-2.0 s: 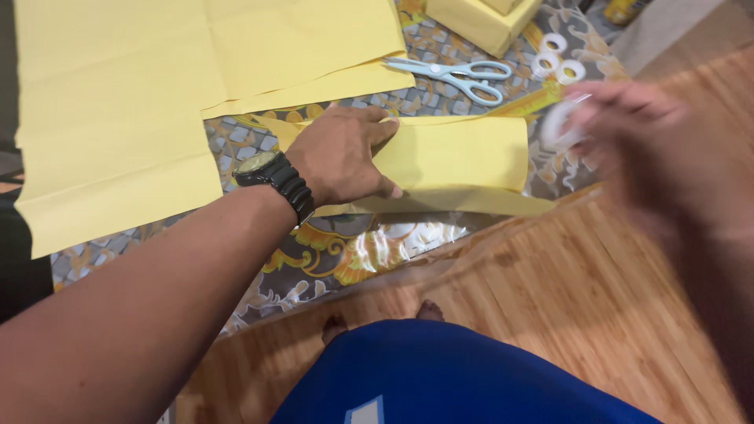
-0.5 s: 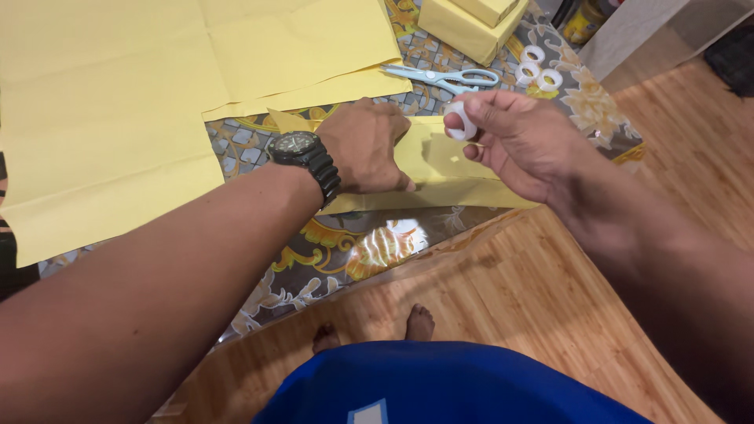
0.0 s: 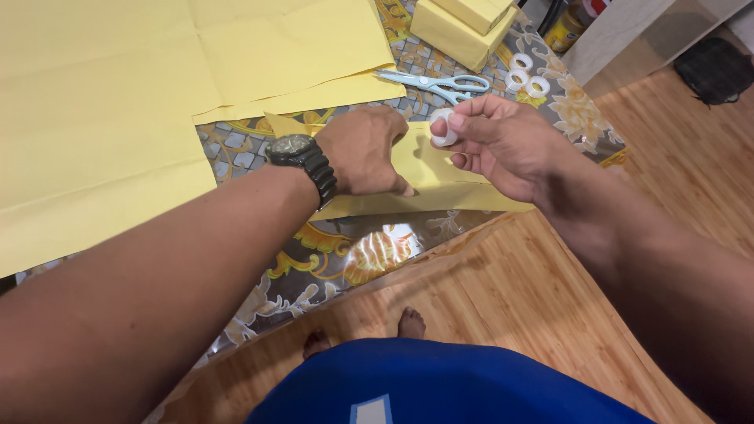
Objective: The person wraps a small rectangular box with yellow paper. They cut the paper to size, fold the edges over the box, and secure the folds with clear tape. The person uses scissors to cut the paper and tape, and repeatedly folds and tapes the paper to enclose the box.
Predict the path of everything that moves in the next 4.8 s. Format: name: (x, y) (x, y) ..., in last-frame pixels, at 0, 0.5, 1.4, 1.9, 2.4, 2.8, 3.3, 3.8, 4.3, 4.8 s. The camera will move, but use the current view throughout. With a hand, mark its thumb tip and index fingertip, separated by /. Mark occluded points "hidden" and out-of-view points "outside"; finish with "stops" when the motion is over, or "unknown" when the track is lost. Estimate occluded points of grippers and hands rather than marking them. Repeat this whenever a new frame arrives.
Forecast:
clear tape roll: (444, 127) (432, 114) (432, 118) (429, 121) (435, 130) (443, 138) (437, 141) (437, 142) (437, 147) (437, 148)
left hand: (407, 195)/(384, 152) (409, 193)/(394, 142) (411, 196)/(394, 146) (411, 198)/(407, 143) (412, 201)/(408, 135) (413, 199)/(404, 138) (412, 199)/(399, 150) (408, 200)/(424, 134) (407, 202)/(419, 131) (403, 200)/(424, 136)
right hand: (455, 115)/(454, 114) (442, 93)/(441, 103) (426, 92)/(436, 106) (423, 98)/(438, 112) (429, 104)/(442, 116) (447, 111)/(456, 121) (444, 124)/(451, 130) (440, 122)/(444, 131) (437, 123)/(448, 135) (457, 128)/(459, 133)

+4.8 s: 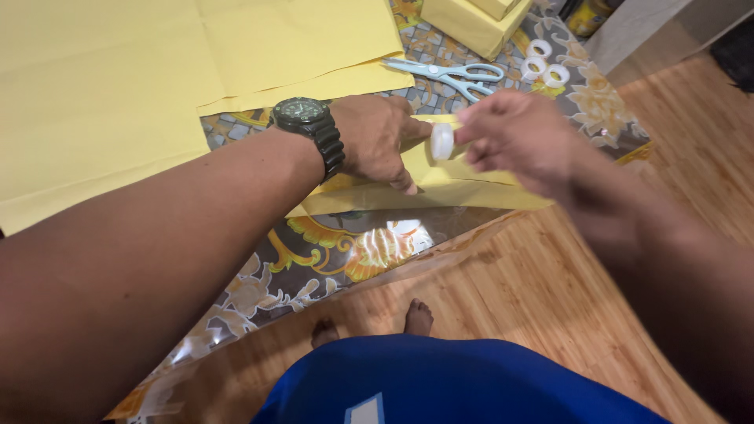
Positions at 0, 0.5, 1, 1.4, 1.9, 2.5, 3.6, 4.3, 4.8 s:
clear tape roll: (442, 141) (442, 146) (449, 138) (438, 138) (427, 147) (420, 142) (434, 145) (434, 135) (430, 129)
light blue scissors: (443, 73) (445, 72) (448, 74) (497, 20) (441, 78) (421, 98) (435, 92) (437, 91) (438, 86)
left hand: (406, 195)/(429, 128) (404, 200)/(427, 133) (403, 197)/(429, 127) (391, 200)/(419, 130) (395, 199)/(417, 134) (398, 197)/(407, 141) (398, 194)/(420, 164) (399, 183)/(433, 158) (399, 178)/(429, 151)
right hand: (463, 120)/(465, 125) (479, 97)/(480, 67) (489, 100)/(475, 69) (498, 50)/(492, 33) (441, 127)/(446, 104) (429, 141)/(432, 116) (437, 127)/(437, 110) (444, 120)/(444, 108) (446, 126)/(438, 109)

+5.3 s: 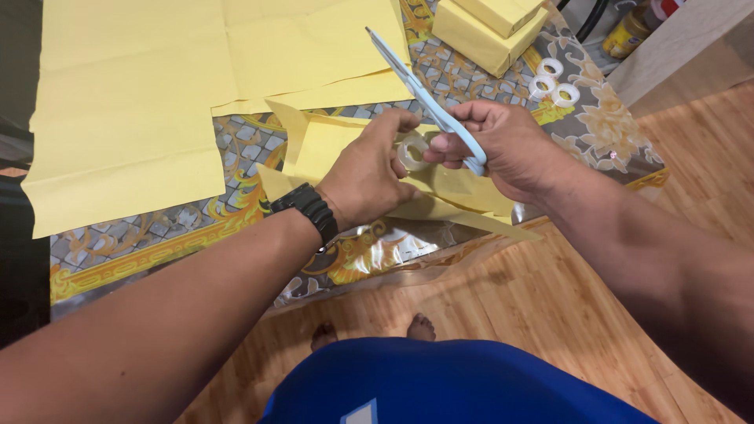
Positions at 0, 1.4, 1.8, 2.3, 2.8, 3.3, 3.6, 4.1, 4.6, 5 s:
clear tape roll: (413, 152) (412, 153) (414, 151) (417, 151) (423, 150) (425, 153) (424, 151) (425, 151) (423, 146) (398, 120)
light blue scissors: (429, 102) (507, 129) (505, 127) (481, 131) (477, 133) (473, 135) (473, 137) (467, 133) (469, 135) (551, 93)
left hand: (418, 196)/(413, 126) (421, 166)/(406, 133) (424, 166)/(410, 131) (429, 169)/(420, 128) (431, 176)/(425, 131) (434, 178)/(429, 133) (432, 176)/(426, 131) (433, 177)/(428, 133) (434, 171)/(427, 130) (413, 131)/(402, 115)
right hand: (440, 142)/(439, 125) (556, 152)/(541, 110) (558, 146)/(538, 101) (533, 152)/(511, 110) (532, 154)/(504, 107) (523, 158)/(499, 109) (526, 155)/(501, 114) (517, 155)/(492, 104) (518, 160)/(496, 111) (559, 148)/(570, 88)

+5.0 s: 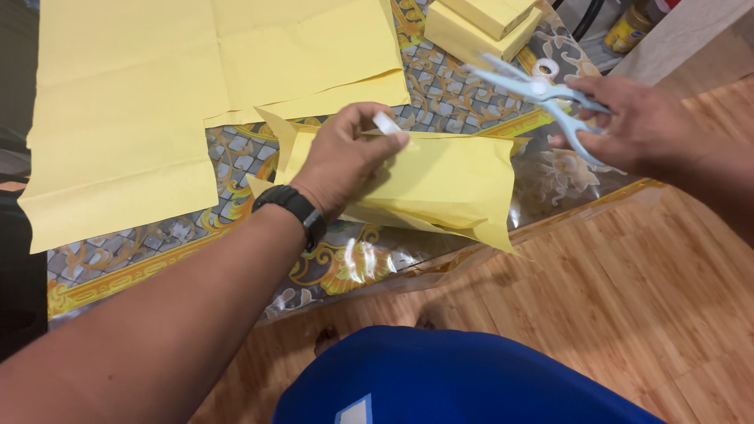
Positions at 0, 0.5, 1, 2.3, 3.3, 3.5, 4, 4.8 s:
clear tape roll: (388, 125) (412, 161) (409, 159) (401, 131) (385, 155) (386, 161) (394, 163) (395, 163)
light blue scissors: (544, 93) (550, 121) (543, 127) stops
left hand: (403, 136)/(392, 120) (426, 181)/(411, 145) (425, 180)/(405, 150) (410, 125)/(401, 133) (400, 185)/(392, 140) (390, 194)/(397, 143) (393, 187)/(396, 150) (398, 189)/(397, 153)
right hand: (554, 148)/(564, 87) (566, 165)/(581, 143) (557, 136)/(575, 95) (427, 225)/(426, 205) (421, 201)/(431, 188) (419, 198)/(429, 182) (428, 195)/(442, 176) (498, 195)/(510, 193)

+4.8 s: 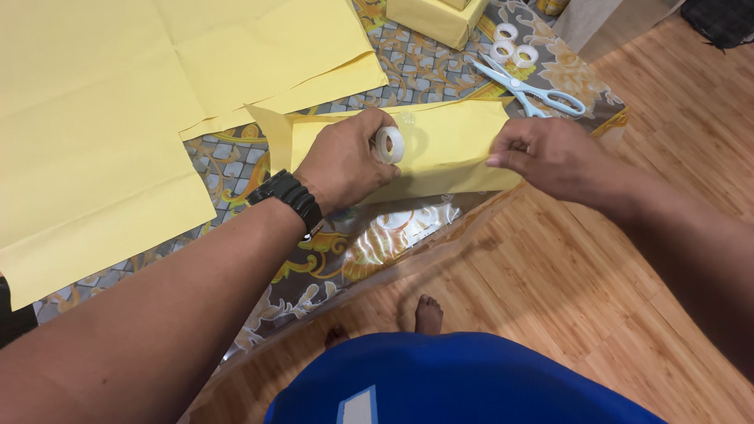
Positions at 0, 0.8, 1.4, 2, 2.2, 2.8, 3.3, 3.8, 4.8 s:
clear tape roll: (389, 145) (389, 143) (395, 135) (410, 140) (408, 138) (392, 138) (389, 138) (397, 151) (396, 153)
left hand: (396, 170)/(388, 134) (398, 174)/(387, 134) (391, 171)/(384, 123) (388, 172)/(382, 156) (376, 148)/(376, 138) (419, 142)/(383, 128) (407, 146)/(374, 128) (393, 138)/(379, 131) (393, 139)/(383, 137)
right hand: (489, 161)/(499, 159) (436, 168)/(441, 164) (400, 138)/(404, 111) (418, 142)/(414, 131) (418, 142)/(416, 131) (409, 160)/(411, 142) (406, 161)/(404, 143) (398, 166)/(398, 151) (397, 170)/(398, 155)

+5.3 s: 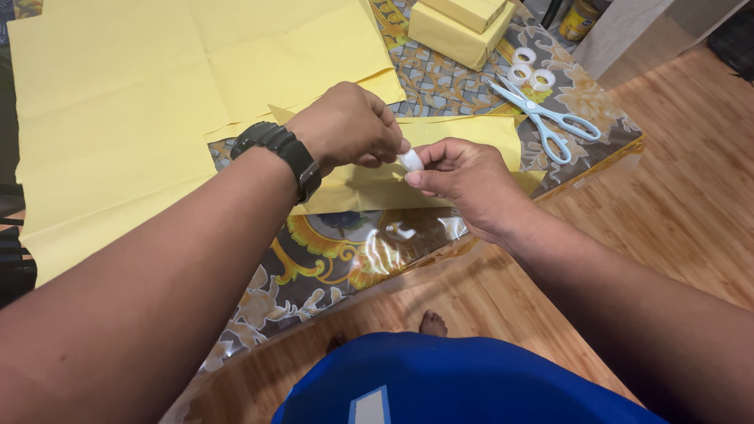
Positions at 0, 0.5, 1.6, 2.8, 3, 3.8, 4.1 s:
clear tape roll: (410, 161) (408, 160) (409, 159) (417, 146) stops
left hand: (401, 144)/(396, 146) (395, 137)/(398, 143) (394, 146)/(380, 138) (407, 148)/(411, 140) (412, 150)/(421, 148) stops
right hand: (413, 181)/(412, 166) (412, 180)/(414, 166) (412, 177)/(411, 164) (426, 142)/(420, 144) (426, 143)/(418, 144) (423, 148)/(414, 143) (421, 153)/(413, 146)

